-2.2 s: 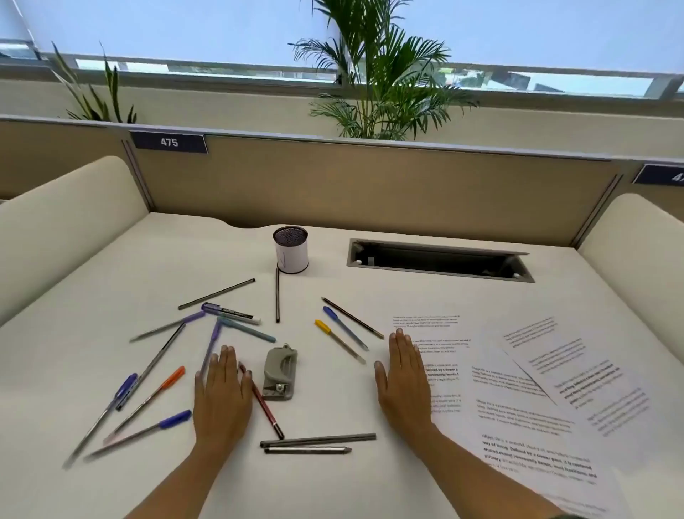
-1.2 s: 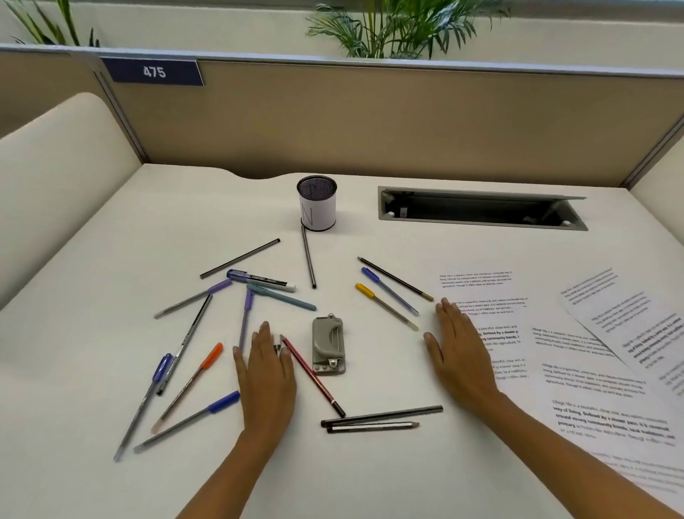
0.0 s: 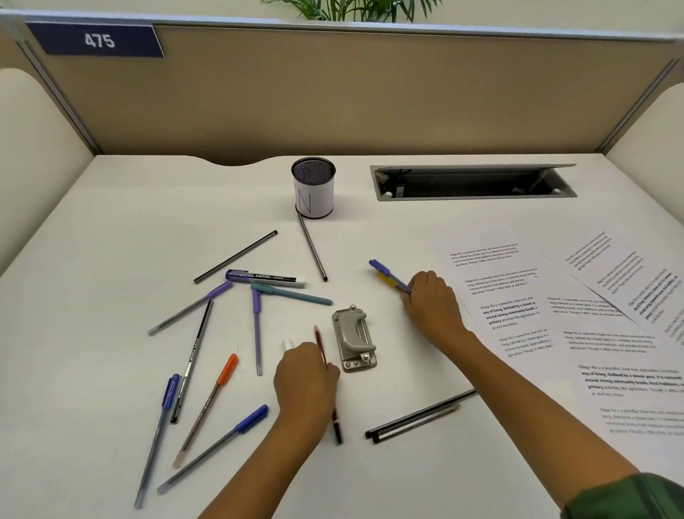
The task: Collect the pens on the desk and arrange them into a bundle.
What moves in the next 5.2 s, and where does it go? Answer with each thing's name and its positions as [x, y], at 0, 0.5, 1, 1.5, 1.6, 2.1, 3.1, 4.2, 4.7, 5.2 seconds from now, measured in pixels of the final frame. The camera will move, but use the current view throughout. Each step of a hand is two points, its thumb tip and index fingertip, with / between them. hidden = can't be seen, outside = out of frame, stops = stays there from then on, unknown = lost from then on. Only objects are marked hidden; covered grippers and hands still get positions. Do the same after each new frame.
yellow-capped pen: [398, 287] [424, 282] [378, 300] [426, 288] [432, 293] [454, 310] hidden [481, 356] [409, 367] [334, 378]
blue-capped pen: [400, 282] [414, 274] [376, 292] [436, 283] [456, 286] [457, 318] [470, 358] [475, 370] [476, 361] [341, 383]
black pencil: [408, 273] [413, 283] [370, 298] [419, 290] [443, 279] [443, 303] [453, 331] hidden hidden hidden
red pencil: [328, 383] [323, 354] [358, 322] [428, 294] [447, 291] [452, 309] [462, 346] hidden hidden hidden
long dark striped pencil: [421, 413] [421, 413] [421, 413] [421, 413] [421, 413] [431, 406] [431, 382] [480, 349] [473, 351] [325, 409]
short dark striped pencil: [416, 424] [416, 424] [416, 424] [416, 424] [416, 424] [419, 415] [428, 392] hidden hidden hidden
left hand: [328, 356]/[320, 367] [324, 333]/[317, 349] [350, 307]/[353, 312] [379, 342]/[386, 344] [402, 366]/[402, 359] [436, 402]/[427, 381] [425, 350]/[454, 359] [419, 401]/[422, 367] [417, 399]/[422, 363] [267, 398]/[274, 393]
right hand: [412, 289]/[418, 285] [420, 296]/[424, 295] [347, 318]/[359, 318] [417, 299]/[412, 312] [436, 297]/[429, 306] [440, 318]/[440, 317] [439, 348]/[449, 346] [445, 346]/[452, 355] [443, 349]/[445, 348] [352, 361]/[329, 370]

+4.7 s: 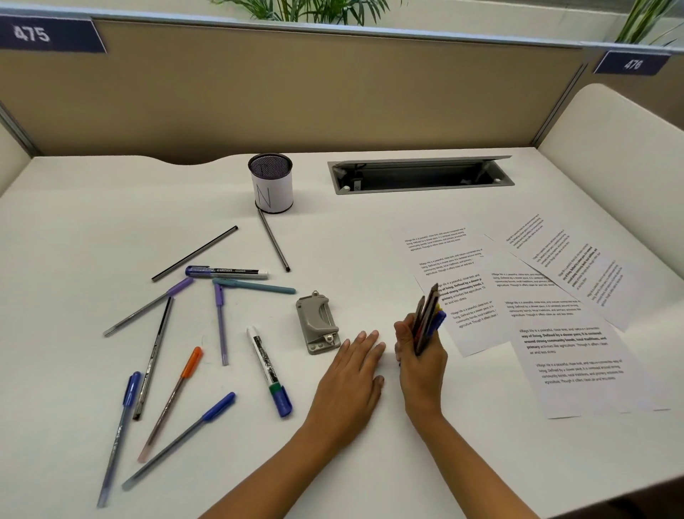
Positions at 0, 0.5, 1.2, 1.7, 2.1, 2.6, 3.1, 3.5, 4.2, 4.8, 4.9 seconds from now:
yellow-capped pen: [369, 343] [297, 362] [255, 384] [275, 314] hidden hidden hidden hidden [244, 284] hidden hidden
blue-capped pen: [430, 332] [304, 365] [261, 388] hidden hidden hidden hidden hidden hidden hidden hidden
long dark striped pencil: [424, 320] [288, 388] [253, 408] hidden hidden hidden hidden hidden hidden hidden hidden
white marker with blue cap and green band: [268, 370] [268, 370] [253, 374] [265, 312] [274, 342] [258, 354] [262, 360] [264, 356] [229, 308] [213, 300] [210, 295]
blue-capped pen: [180, 441] [180, 441] [179, 428] [160, 376] [168, 379] [129, 381] [124, 408] [96, 378] hidden hidden hidden
orange-capped pen: [171, 403] [171, 403] [174, 398] [184, 380] [188, 379] [129, 376] [114, 403] [94, 375] [154, 339] [159, 331] [166, 331]
blue-capped pen with clip: [120, 438] [120, 438] [120, 438] [120, 438] [118, 435] [120, 423] [122, 411] [96, 379] [140, 339] [144, 332] [151, 330]
black and silver striped pencil: [153, 358] [153, 358] [153, 358] [153, 358] [153, 358] [153, 358] [153, 358] [152, 359] [156, 341] [166, 350] [173, 344]
left hand: [378, 371]/[382, 338] [233, 382]/[240, 377] [198, 412]/[196, 406] [172, 366]/[171, 369] [161, 388]/[160, 382] [129, 388]/[109, 396] [125, 412]/[104, 426] [81, 417]/[79, 403] [135, 366]/[138, 362] [158, 339]/[158, 341] [166, 335]/[169, 339]
right hand: [398, 321]/[401, 321] [315, 340]/[293, 350] [274, 341]/[258, 357] [276, 342]/[273, 314] [270, 349]/[275, 327] [254, 360]/[261, 339] [260, 365]/[263, 350] [262, 363]/[268, 341] [229, 312]/[243, 301] [218, 309]/[229, 307] [215, 307]/[226, 307]

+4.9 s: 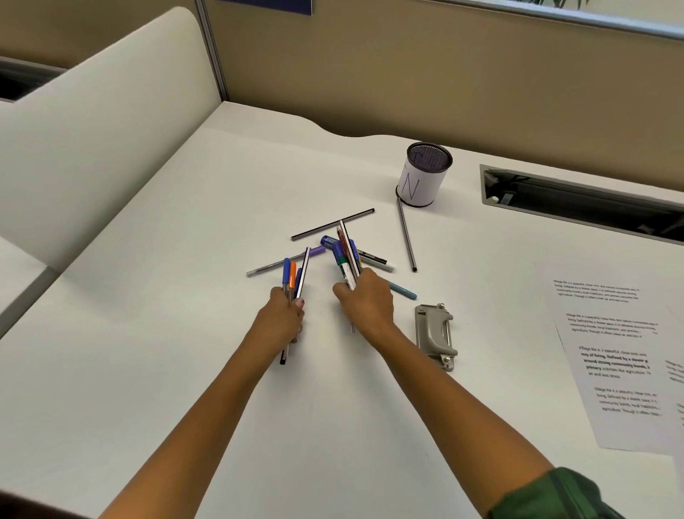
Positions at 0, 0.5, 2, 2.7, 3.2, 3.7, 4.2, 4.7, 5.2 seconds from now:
white marker with blue cap and green band: [348, 276] [336, 290] hidden [373, 246] [372, 265] [449, 231] [479, 248] [451, 234] [404, 241]
orange-capped pen: [291, 289] [316, 296] hidden hidden hidden hidden hidden hidden hidden
blue-capped pen with clip: [285, 287] [310, 291] hidden hidden hidden hidden hidden hidden hidden
black and silver striped pencil: [296, 305] [324, 307] hidden hidden hidden hidden hidden hidden hidden
grey pen with purple cap: [285, 261] [285, 261] [289, 259] [283, 242] [297, 230] [351, 220] [384, 237] [377, 238] [373, 238]
black and white marker pen with blue cap: [359, 254] [359, 254] [353, 252] [369, 254] [366, 272] [436, 243] [462, 258] [424, 253] hidden
teal pen: [388, 285] [388, 285] [388, 285] [388, 285] [384, 273] [430, 238] [456, 260] [420, 247] [389, 224]
dark striped pencil: [332, 225] [332, 225] [332, 225] [332, 225] [339, 220] [365, 212] [394, 222] [385, 234] [377, 210]
dark striped pencil: [406, 234] [406, 234] [406, 234] [406, 234] [406, 234] [406, 234] [396, 232] [389, 238] [377, 223]
left hand: [296, 297]/[297, 300] [308, 288]/[334, 288] [291, 268]/[286, 249] [285, 241]/[286, 237] [310, 236]/[307, 233] [355, 223]/[349, 222] [393, 235]/[382, 230] [388, 240]/[387, 243] [381, 232]/[388, 227]
right hand: [342, 285]/[352, 289] [308, 287]/[330, 286] [355, 250]/[360, 232] [372, 259]/[383, 246] [369, 273]/[374, 263] [430, 247]/[443, 244] [450, 257]/[460, 261] [421, 238]/[421, 234] [376, 227]/[377, 227]

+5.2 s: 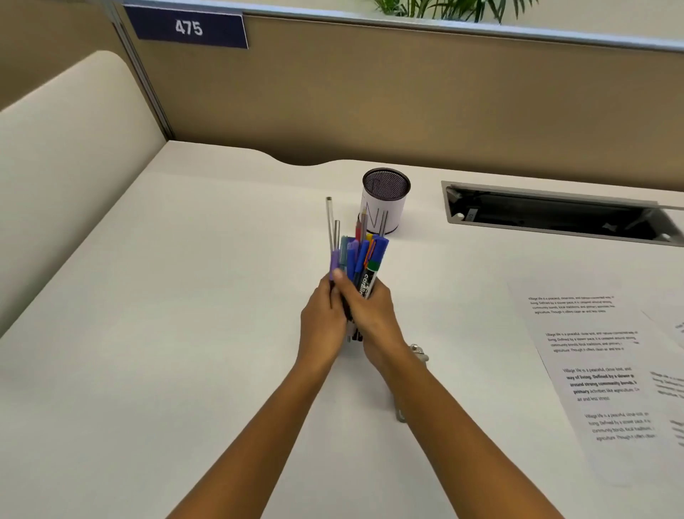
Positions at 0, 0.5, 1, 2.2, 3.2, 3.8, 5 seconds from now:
yellow-capped pen: hidden hidden [340, 290] [293, 279] [209, 350] [214, 349] [206, 381]
white marker with blue cap and green band: [367, 281] [354, 295] [334, 311] [280, 300] [177, 372] [184, 371] [181, 394]
grey pen with purple cap: [333, 281] [331, 297] [305, 296] hidden hidden hidden hidden
teal pen: [344, 273] hidden hidden hidden hidden [152, 363] [146, 361]
left hand: [339, 276]/[348, 268] [331, 286]/[317, 254] [361, 314]/[323, 274] [301, 280]/[278, 267] [214, 359]/[151, 361] [220, 354]/[157, 353] [127, 416]/[104, 402]
right hand: [334, 272]/[337, 269] [316, 288]/[328, 274] [312, 311]/[305, 302] [288, 340]/[299, 297] [311, 322]/[314, 308] [311, 320]/[314, 308] [315, 318]/[315, 310]

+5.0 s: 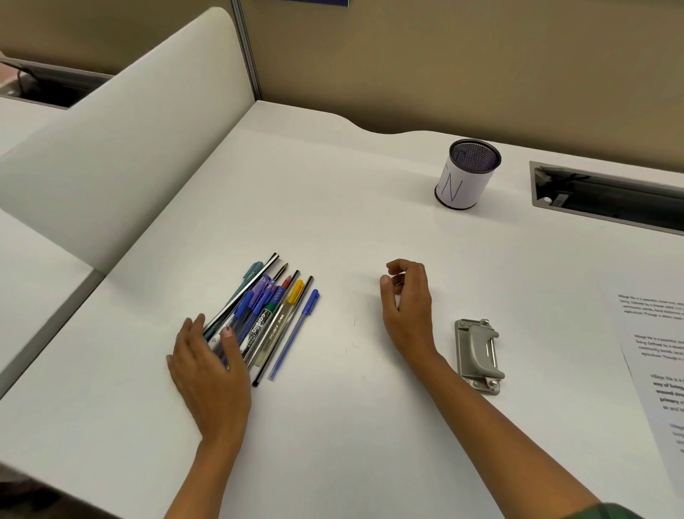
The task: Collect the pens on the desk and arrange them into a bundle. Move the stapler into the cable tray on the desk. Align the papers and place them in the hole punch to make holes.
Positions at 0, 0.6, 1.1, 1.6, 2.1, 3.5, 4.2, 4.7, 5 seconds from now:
grey metal hole punch: [479, 355] [479, 355] [484, 345] [489, 366] [489, 362] [582, 220] [587, 223] stops
left hand: [223, 333]/[203, 319] [242, 311]/[225, 302] [384, 331]/[373, 295] [408, 340]/[397, 301] [409, 341]/[399, 302] [411, 339]/[402, 297] [579, 386]/[548, 341] outside outside
right hand: [388, 279]/[389, 272] [390, 279]/[390, 271] [462, 333]/[502, 326] [456, 364]/[518, 326] [453, 352]/[532, 350] [569, 202]/[646, 203] outside outside outside

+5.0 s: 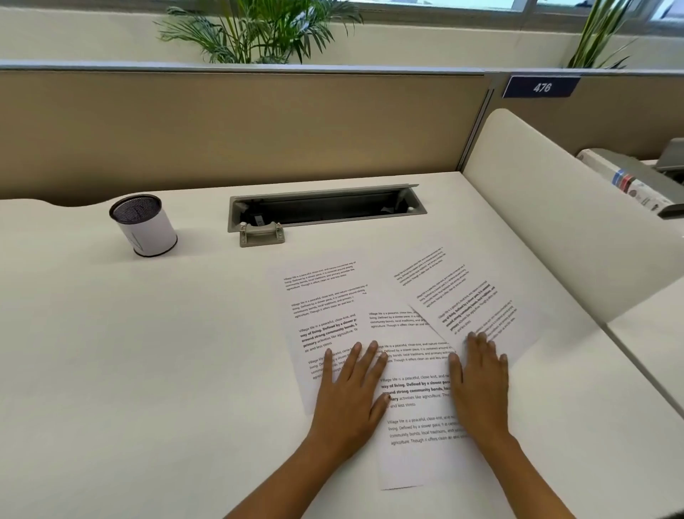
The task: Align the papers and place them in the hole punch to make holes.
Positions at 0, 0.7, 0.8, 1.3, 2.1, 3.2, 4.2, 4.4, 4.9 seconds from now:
printed paper sheet: [329, 321] [327, 327] [326, 327] [331, 329] [333, 332] [332, 342] [284, 241] [268, 217] [284, 302]
printed paper sheet: [457, 297] [415, 324] [414, 324] [425, 340] [407, 369] [348, 347] [306, 278] [287, 251] [289, 302]
printed paper sheet: [419, 380] [419, 380] [419, 380] [416, 419] [404, 472] [367, 452] [361, 419] [333, 384] [277, 316]
left hand: [386, 390]/[382, 351] [372, 381]/[357, 345] [364, 378]/[345, 348] [364, 382]/[348, 350] [354, 376]/[349, 350] [308, 365]/[288, 342] [238, 303]/[229, 292] [209, 267]/[193, 263] [192, 289]/[184, 289]
right hand: [456, 358]/[477, 336] [461, 323]/[486, 314] [458, 323]/[491, 315] [461, 348]/[501, 337] [439, 411]/[488, 404] [384, 350]/[410, 339] [377, 291]/[384, 279] [364, 272]/[375, 263] [349, 289]/[356, 285]

